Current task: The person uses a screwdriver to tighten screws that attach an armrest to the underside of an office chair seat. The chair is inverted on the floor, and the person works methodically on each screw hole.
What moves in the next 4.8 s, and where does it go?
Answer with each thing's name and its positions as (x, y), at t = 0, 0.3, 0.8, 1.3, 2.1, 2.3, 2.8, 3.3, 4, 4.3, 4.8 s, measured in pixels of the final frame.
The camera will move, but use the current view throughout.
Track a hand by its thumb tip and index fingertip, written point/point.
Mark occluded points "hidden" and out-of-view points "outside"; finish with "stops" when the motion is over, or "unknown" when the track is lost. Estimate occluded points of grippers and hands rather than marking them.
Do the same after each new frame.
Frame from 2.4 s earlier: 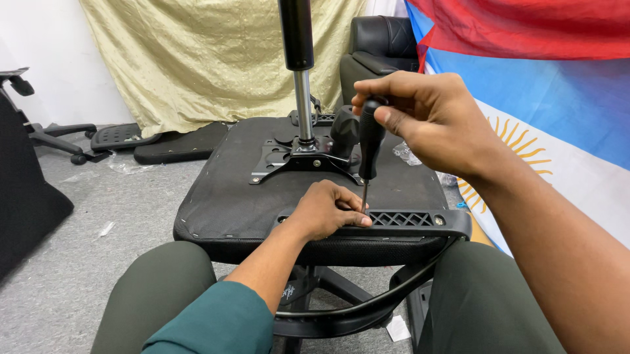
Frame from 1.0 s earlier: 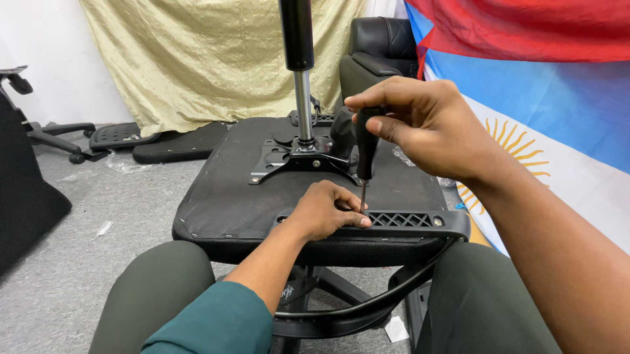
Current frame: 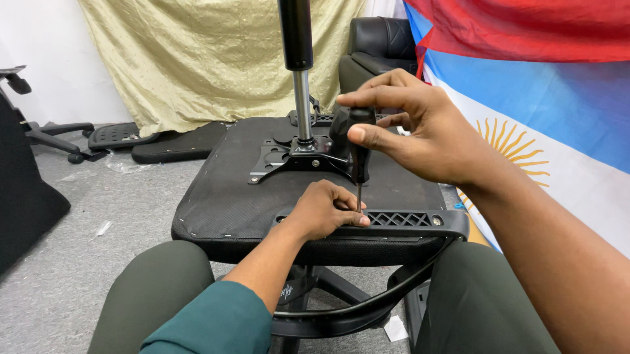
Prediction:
right hand: (358, 133)/(345, 101) (358, 126)/(346, 108) (363, 127)/(340, 100) (360, 128)/(337, 105) (353, 122)/(350, 96) (347, 126)/(357, 94) (367, 111)/(357, 91) (362, 123)/(344, 92) (367, 114)/(352, 94) (360, 123)/(346, 94) (364, 119)/(342, 95)

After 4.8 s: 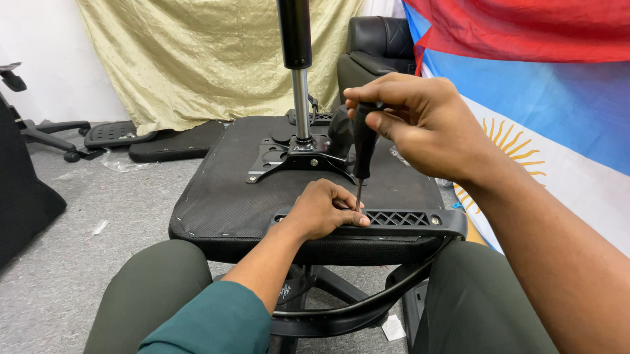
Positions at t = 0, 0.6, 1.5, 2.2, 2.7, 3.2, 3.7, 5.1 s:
black-handled screwdriver: (362, 157) (357, 157) (371, 151) (397, 147) (454, 156) (470, 160) (465, 166) (461, 173)
left hand: (366, 225)/(356, 217) (368, 226)/(356, 221) (369, 223)/(357, 213) (367, 242)/(361, 204) (358, 240)/(358, 205) (359, 236)/(358, 210) (423, 245)/(418, 227) (420, 258)/(415, 232)
right hand: (365, 119)/(343, 95) (359, 128)/(338, 100) (365, 118)/(369, 86) (394, 139)/(408, 82) (455, 145)/(481, 93) (478, 150)/(497, 94) (471, 157)/(480, 108) (475, 114)/(476, 121)

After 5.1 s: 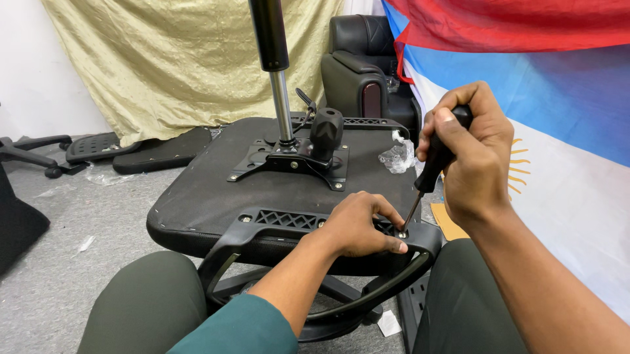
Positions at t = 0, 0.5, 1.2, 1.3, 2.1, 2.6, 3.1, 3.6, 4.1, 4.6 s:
black-handled screwdriver: (433, 167) (436, 167) (420, 164) (420, 164) (438, 169) (431, 168) (431, 167) (431, 175) (424, 167) (424, 167)
right hand: (443, 109)/(444, 115) (457, 100)/(453, 114) (407, 101)/(407, 109) (407, 103)/(407, 110) (444, 99)/(450, 116) (428, 98)/(432, 114) (428, 104)/(435, 118) (444, 115)/(449, 134) (429, 105)/(424, 109) (440, 114)/(430, 98)

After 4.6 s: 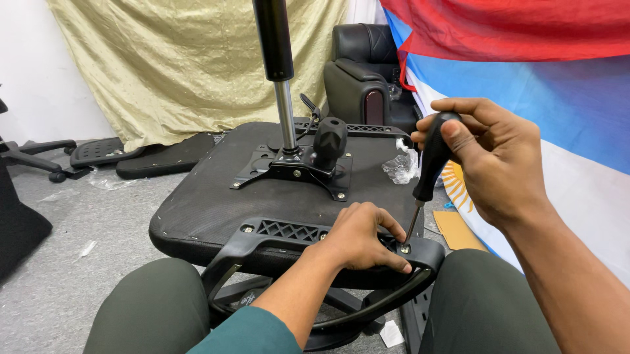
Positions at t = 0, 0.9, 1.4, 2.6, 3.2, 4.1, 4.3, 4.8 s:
left hand: (405, 273)/(398, 242) (409, 250)/(400, 241) stops
right hand: (444, 124)/(434, 107) (439, 140)/(430, 117) (449, 127)/(428, 110) (428, 172)/(418, 155) (433, 175)/(431, 159) (438, 168)/(431, 159) (433, 167)/(435, 156) (429, 161)/(433, 157)

